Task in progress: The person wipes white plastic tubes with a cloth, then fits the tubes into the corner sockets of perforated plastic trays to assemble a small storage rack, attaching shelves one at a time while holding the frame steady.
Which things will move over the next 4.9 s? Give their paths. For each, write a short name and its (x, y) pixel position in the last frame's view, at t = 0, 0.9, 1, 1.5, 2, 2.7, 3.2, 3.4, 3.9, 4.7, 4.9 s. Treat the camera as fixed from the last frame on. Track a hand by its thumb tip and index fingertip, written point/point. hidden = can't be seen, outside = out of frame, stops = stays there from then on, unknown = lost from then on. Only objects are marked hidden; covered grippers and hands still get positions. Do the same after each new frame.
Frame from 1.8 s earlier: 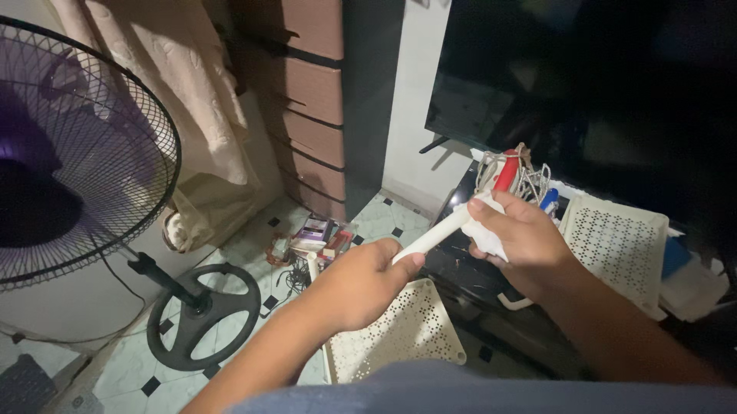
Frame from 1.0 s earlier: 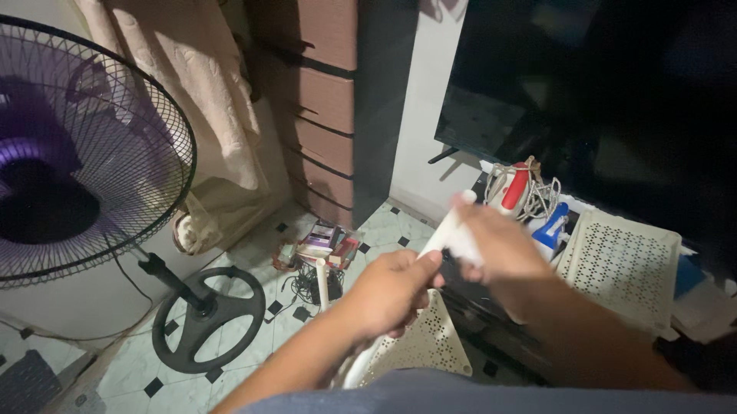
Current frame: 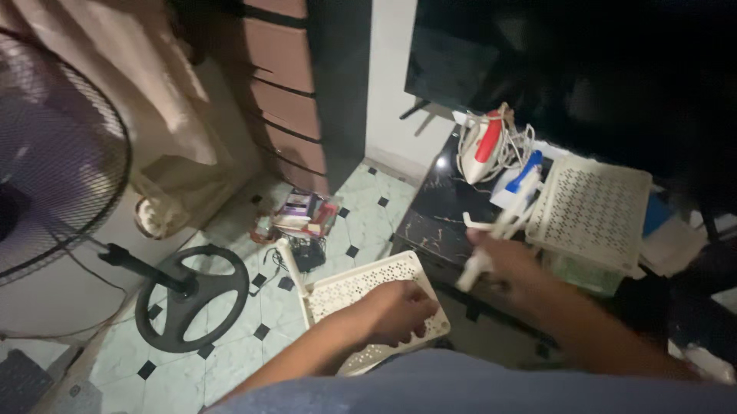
white plastic tube: (497, 233) (534, 215) stops
white plastic tube: (293, 268) (293, 268) (293, 268) (295, 273) (357, 308) (360, 318) (367, 310) (370, 313) (376, 315) (370, 275) (371, 279)
white wiping cloth: (481, 260) (504, 309) (506, 314) (515, 335) (384, 298) (373, 314) (396, 305) (401, 306) hidden hidden hidden
cream perforated tray rack: (371, 308) (371, 308) (371, 308) (371, 308) (404, 343) (406, 343) (405, 349) (405, 350) (409, 329) (390, 336) (376, 335)
left hand: (434, 304)/(430, 320) (306, 351)/(306, 332) (289, 309)/(293, 315) (300, 283)/(297, 275) (375, 311)/(380, 298) (368, 346)/(362, 318) (369, 346)/(360, 320) (366, 346)/(367, 329) (377, 335)/(380, 325) (332, 319)/(325, 311) (328, 321)/(312, 311)
right hand: (478, 235)/(478, 264) (578, 248)/(581, 243) (572, 246)/(574, 239) (508, 348)/(508, 343) (375, 315)/(377, 299) (366, 315)/(376, 325) (374, 311)/(381, 316) (380, 310)/(386, 316) (395, 353)/(396, 345) (395, 325)/(409, 331) (392, 331)/(402, 336)

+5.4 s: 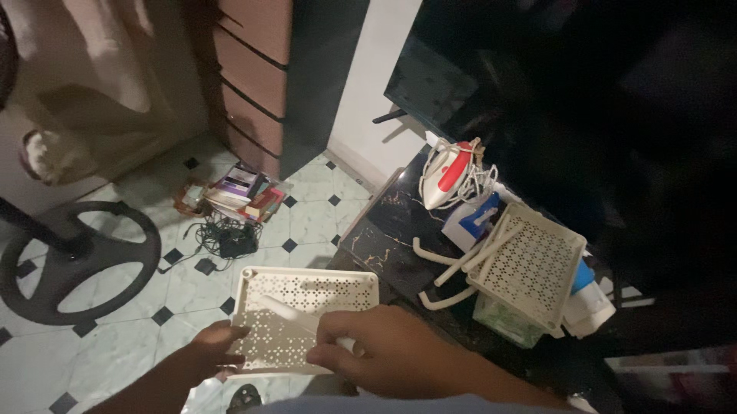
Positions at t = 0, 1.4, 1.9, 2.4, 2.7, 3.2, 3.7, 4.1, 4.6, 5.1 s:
white plastic tube: (305, 321) (315, 309) (312, 302) (337, 308) (316, 293) (333, 308) (356, 258) (413, 283) (401, 296) (383, 297)
white wiping cloth: (348, 345) (351, 296) (368, 267) (385, 251) (332, 273) (364, 246) (359, 250) (448, 232) (480, 229) (467, 223)
cream perforated tray rack: (305, 321) (308, 387) stops
left hand: (243, 331)/(240, 336) (344, 276)/(338, 298) (313, 267)/(333, 288) (346, 302)/(329, 313) (330, 274)/(313, 287) (350, 269)/(363, 307) (349, 281)/(358, 314) (380, 341)/(370, 379) (342, 365)/outside (322, 369)/outside
right hand: (319, 359)/(333, 365) (354, 284)/(350, 256) (375, 262)/(375, 252) (401, 232)/(401, 228) (352, 254)/(348, 245) (381, 223)/(374, 222) (368, 234)/(357, 228) (463, 208)/(452, 206) (505, 215)/(490, 203) (473, 204)/(460, 202)

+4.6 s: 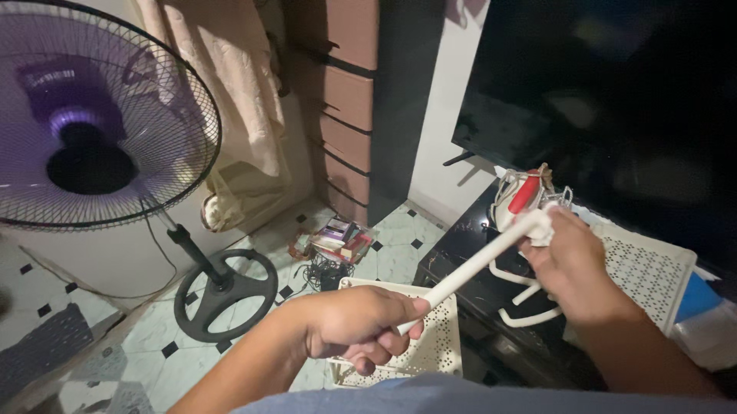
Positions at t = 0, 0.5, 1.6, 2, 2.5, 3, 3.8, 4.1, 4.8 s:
white plastic tube: (470, 271) (455, 270) (459, 260) (435, 256) (448, 259) (421, 264) (324, 226) (271, 211) (330, 253)
white wiping cloth: (540, 225) (527, 220) (496, 218) (452, 243) (451, 267) (428, 250) (401, 273) (434, 285) (429, 274)
left hand: (426, 302)/(413, 336) (412, 298)/(406, 335) (438, 287)/(440, 316) (421, 276)/(431, 306) (434, 276)/(440, 310) (405, 223)/(426, 244) (296, 184)/(311, 202) (238, 180)/(261, 191) (288, 227)/(300, 231)
right hand: (560, 211)/(547, 204) (529, 203)/(518, 204) (507, 201)/(494, 202) (459, 228)/(443, 234) (454, 248)/(439, 255) (416, 258)/(398, 256) (388, 262)/(383, 292) (427, 271)/(414, 279) (411, 279)/(410, 269)

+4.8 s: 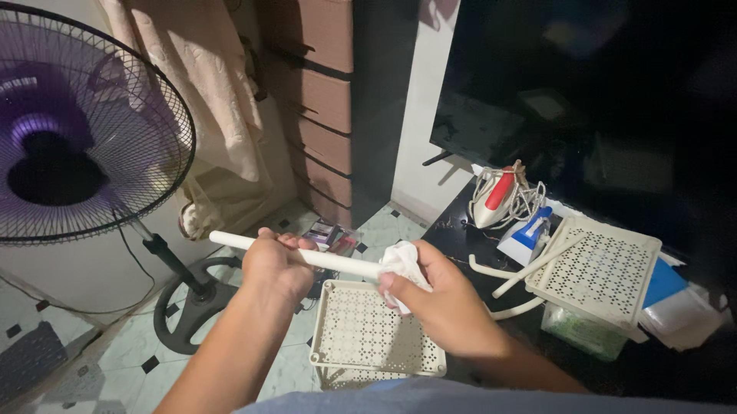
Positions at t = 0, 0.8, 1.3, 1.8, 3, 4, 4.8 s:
white plastic tube: (305, 256) (330, 270) (315, 265) (317, 270) (340, 272) (357, 196) (502, 251)
white wiping cloth: (403, 271) (418, 278) (424, 287) (407, 296) (422, 313) (429, 317) (550, 194)
left hand: (263, 232)/(275, 236) (287, 241)/(299, 246) (279, 239)/(293, 244) (277, 243)/(292, 249) (301, 236)/(313, 245) (374, 209)/(374, 225) (477, 286)/(457, 311)
right hand: (385, 277)/(384, 268) (402, 293)/(400, 287) (402, 288)/(397, 282) (399, 290)/(394, 284) (410, 303)/(397, 296) (417, 308)/(413, 298) (583, 155)/(553, 175)

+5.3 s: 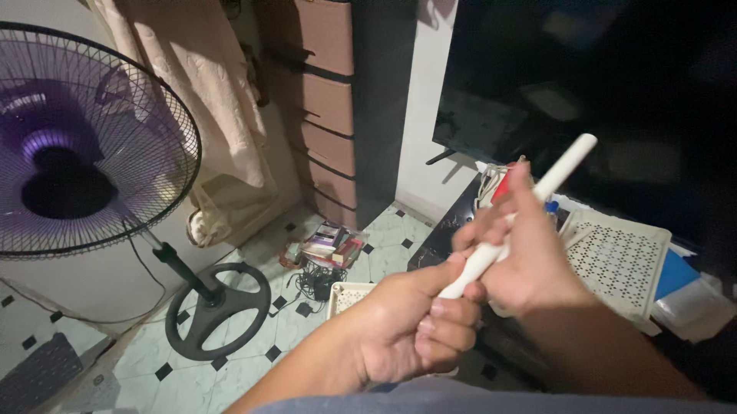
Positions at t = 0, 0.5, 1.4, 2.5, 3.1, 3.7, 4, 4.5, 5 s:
white plastic tube: (515, 219) (430, 222) (373, 276) (408, 274) (414, 273) (443, 296) (447, 293) (441, 287) (445, 296)
white wiping cloth: (489, 252) (457, 263) (489, 222) (492, 231) (486, 234) (514, 219) (518, 216) (529, 207) (533, 198)
left hand: (460, 258)/(463, 296) (448, 211)/(457, 218) (404, 254)/(407, 262) (423, 276)/(414, 292) (425, 273)/(421, 292) (459, 274)/(467, 302) (457, 270)/(467, 298) (459, 277)/(458, 301) (471, 275)/(474, 307)
right hand: (524, 174)/(517, 225) (420, 270)/(429, 287) (477, 213)/(471, 225) (476, 230)/(471, 224) (469, 229)/(462, 233) (481, 202)/(478, 227) (488, 195)/(484, 223) (502, 188)/(492, 207) (502, 174)/(496, 196)

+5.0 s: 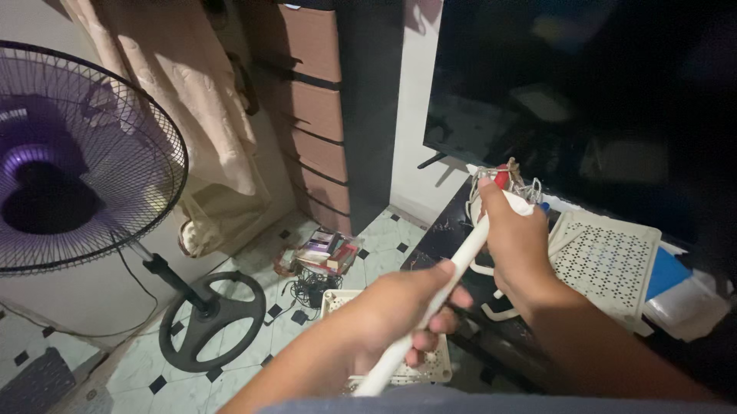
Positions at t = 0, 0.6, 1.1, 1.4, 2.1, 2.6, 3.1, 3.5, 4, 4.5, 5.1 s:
white plastic tube: (432, 305) (427, 280) (433, 278) (432, 276) (429, 293) (427, 281) (450, 227) (362, 263) (348, 250) (300, 242) (450, 236)
white wiping cloth: (517, 204) (517, 202) (520, 195) (522, 192) (540, 176) (477, 212) (442, 244) (390, 280) (399, 282) (391, 289) (470, 235)
left hand: (456, 283)/(460, 315) (445, 279)/(430, 298) (441, 271)/(446, 305) (448, 280)/(439, 308) (441, 259)/(449, 293) (429, 245)/(447, 280) (425, 250)/(441, 286) (344, 188)/(359, 211) (320, 147)/(316, 193) (246, 160)/(251, 197) (442, 262)/(456, 294)
right hand: (486, 180)/(481, 202) (485, 181)/(483, 202) (490, 179)/(486, 194) (492, 175)/(486, 191) (503, 151)/(503, 169) (452, 188)/(427, 213) (455, 205)/(439, 225) (375, 294)/(371, 288) (354, 305)/(376, 324) (362, 295)/(365, 309) (443, 228)/(433, 244)

